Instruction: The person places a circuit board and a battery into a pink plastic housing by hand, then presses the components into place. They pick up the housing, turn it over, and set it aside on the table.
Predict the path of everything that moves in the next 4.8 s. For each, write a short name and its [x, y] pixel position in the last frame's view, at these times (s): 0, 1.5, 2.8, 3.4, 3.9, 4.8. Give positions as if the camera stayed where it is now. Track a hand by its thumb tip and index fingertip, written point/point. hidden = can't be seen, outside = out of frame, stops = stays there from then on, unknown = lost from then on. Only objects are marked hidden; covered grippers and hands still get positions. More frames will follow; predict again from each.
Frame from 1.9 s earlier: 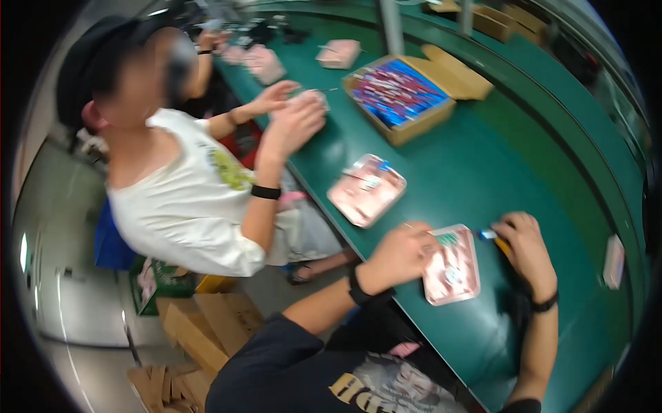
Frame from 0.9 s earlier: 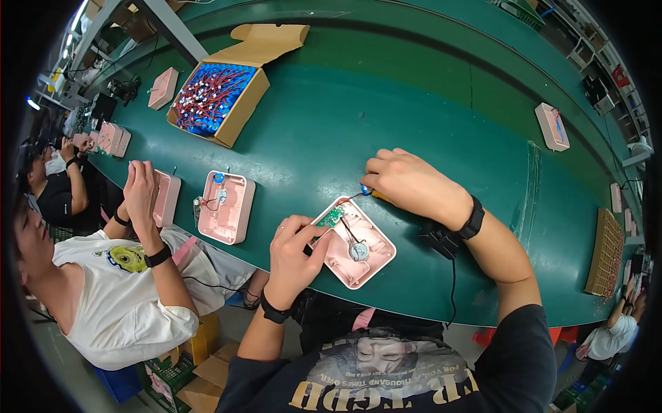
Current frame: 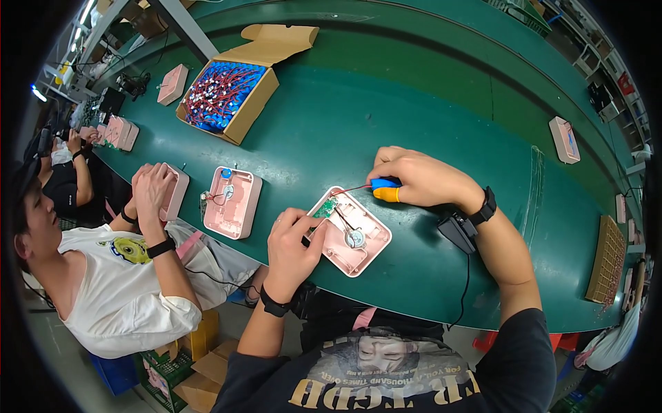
pink plastic housing: [352, 232] [339, 230] [496, 95] stops
pink plastic housing: [232, 202] [232, 202] [334, 212] [333, 215] [333, 215] [345, 215]
blue cylindrical battery: [385, 185] [348, 211] [505, 93] stops
green circuit board: [203, 201] [203, 201] [203, 201] [329, 174] [336, 178] [347, 168]
blue cylindrical battery: [227, 173] [227, 173] [364, 207] [391, 182] [390, 179] [387, 173]
left hand: [321, 225]/[316, 223] [327, 231]/[320, 221] [316, 186]/[320, 166] [317, 178]/[319, 163] [323, 188]/[316, 162] [332, 238]/[321, 226]
right hand: [376, 194]/[370, 183] [363, 259]/[361, 207] [370, 215]/[362, 195] [367, 164]/[359, 160] [359, 187]/[349, 176] [394, 173]/[378, 165]

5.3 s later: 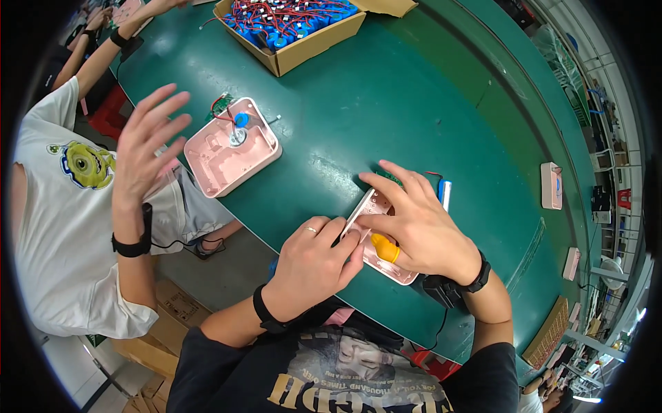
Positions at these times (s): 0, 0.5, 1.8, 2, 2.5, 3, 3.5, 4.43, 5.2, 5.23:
pink plastic housing: [381, 237] [380, 240] [399, 242] [401, 250] [399, 262] [410, 265] [411, 265] [424, 267] [430, 269] [429, 270]
green circuit board: hidden hidden [378, 176] [374, 178] [369, 206] [370, 210] [369, 207] stops
blue cylindrical battery: [445, 195] [445, 195] [442, 198] hidden hidden hidden hidden [451, 237] [437, 259] [435, 258]
left hand: [354, 247]/[355, 233] [355, 251]/[352, 239] [345, 232]/[341, 208] [343, 234]/[340, 210] [353, 225]/[356, 197] [360, 223]/[365, 201] [359, 223]/[362, 213] [354, 223]/[360, 213] stops
right hand: [381, 244]/[367, 223] [376, 248]/[364, 228] [427, 199]/[423, 175] [401, 197]/[392, 179] [401, 214]/[396, 206] [395, 221]/[392, 210] [394, 223]/[388, 209] [415, 212]/[405, 183] [406, 230]/[398, 205] [405, 230]/[398, 204]

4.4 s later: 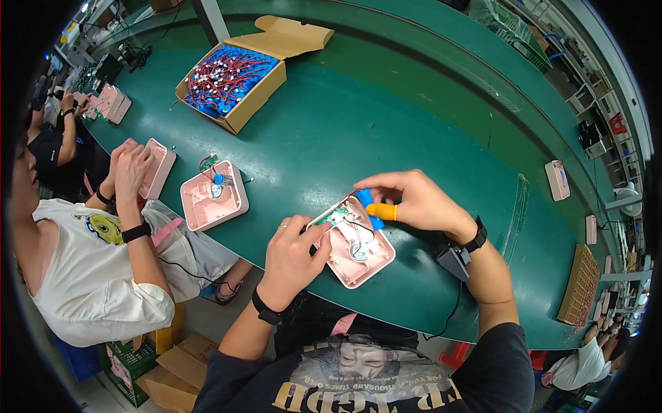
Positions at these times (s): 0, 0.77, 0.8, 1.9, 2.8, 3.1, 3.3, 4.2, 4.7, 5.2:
pink plastic housing: [354, 243] [355, 241] [354, 242] [496, 118] [500, 131] stops
pink plastic housing: [214, 195] [214, 195] [214, 195] [261, 191] [333, 215] [333, 215] [333, 215] [346, 220] [355, 241] [355, 241]
blue cylindrical battery: [370, 209] [371, 235] [369, 235] [505, 121] [511, 135] stops
green circuit board: [208, 162] [208, 162] [208, 162] [262, 156] [337, 175] [339, 177] [339, 178] [360, 159] [331, 212] [332, 209]
blue cylindrical battery: [219, 179] [219, 179] [219, 179] [271, 183] [388, 186] [381, 175] [382, 176] [388, 182] hidden hidden
left hand: [325, 236]/[328, 226] [325, 235]/[329, 224] [325, 235]/[329, 224] [286, 234]/[278, 213] [337, 170]/[343, 156] [338, 169]/[344, 159] [335, 169]/[341, 158] [323, 232]/[316, 197] [332, 229]/[329, 208] [331, 226]/[330, 219]
right hand: [372, 212]/[356, 188] [377, 233]/[360, 210] [376, 233]/[361, 210] [483, 120]/[497, 116] [391, 186]/[384, 167] [371, 191]/[360, 172] [364, 194]/[354, 179] [386, 181]/[382, 170] [364, 216]/[355, 208] [364, 217]/[356, 209]

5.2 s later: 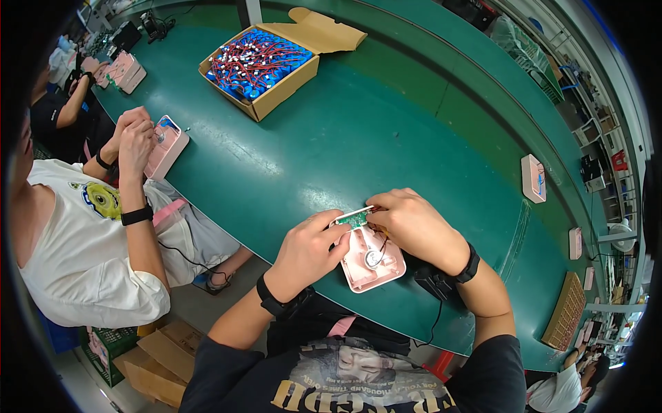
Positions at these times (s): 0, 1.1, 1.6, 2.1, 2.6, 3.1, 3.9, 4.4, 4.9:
pink plastic housing: [369, 253] [361, 234] [360, 229] [357, 226] [353, 222] [348, 247] [339, 227] [333, 227] [339, 222]
green circuit board: [353, 220] [340, 208] [338, 204] [337, 203] [336, 201] [339, 224] [331, 216] [335, 216] [346, 210]
blue cylindrical battery: hidden [374, 194] [374, 194] [374, 194] [374, 194] [366, 197] [348, 213] [341, 211] [360, 215]
left hand: [346, 235]/[346, 228] [328, 226]/[327, 220] [328, 223]/[327, 218] [325, 222]/[325, 219] [325, 219]/[324, 216] [327, 234]/[328, 228] [325, 229]/[322, 225] [328, 230]/[324, 226] [333, 234]/[330, 223]
right hand: [379, 230]/[372, 221] [382, 250]/[371, 242] [376, 244]/[373, 238] [380, 247]/[379, 241] [395, 244]/[387, 237] [372, 208]/[353, 191] [367, 239]/[363, 217] [371, 248]/[361, 224] [356, 273]/[369, 222]

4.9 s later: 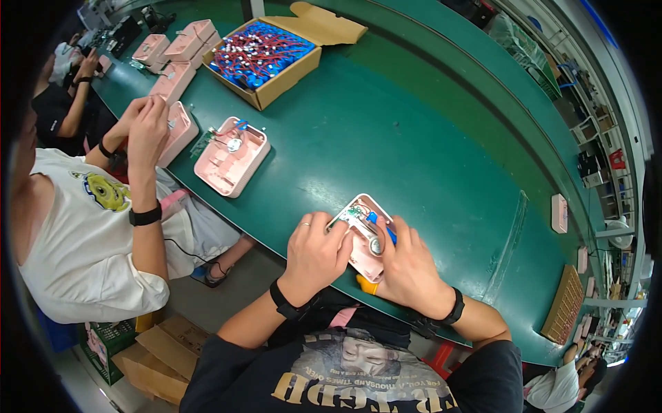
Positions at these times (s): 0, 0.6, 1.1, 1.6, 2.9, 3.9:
pink plastic housing: [364, 235] [497, 129] [523, 152] stops
pink plastic housing: [232, 157] [273, 169] [345, 205] [340, 216] [354, 217] [357, 236]
blue cylindrical battery: [385, 227] [506, 133] [530, 157] stops
green circuit board: [202, 144] [245, 150] [331, 170] [335, 179] [353, 178] [339, 203]
blue cylindrical battery: [241, 125] [293, 147] [381, 202] [395, 183] hidden hidden
left hand: [343, 237]/[340, 226] [273, 206]/[269, 196] [323, 186]/[319, 175] [322, 174]/[321, 177] [328, 223]/[318, 175] [338, 218]/[335, 185]
right hand: [366, 276]/[379, 223] [484, 133]/[506, 129] [382, 216]/[374, 184] [390, 186]/[384, 165] [372, 196]/[373, 182] [362, 210]/[360, 197]

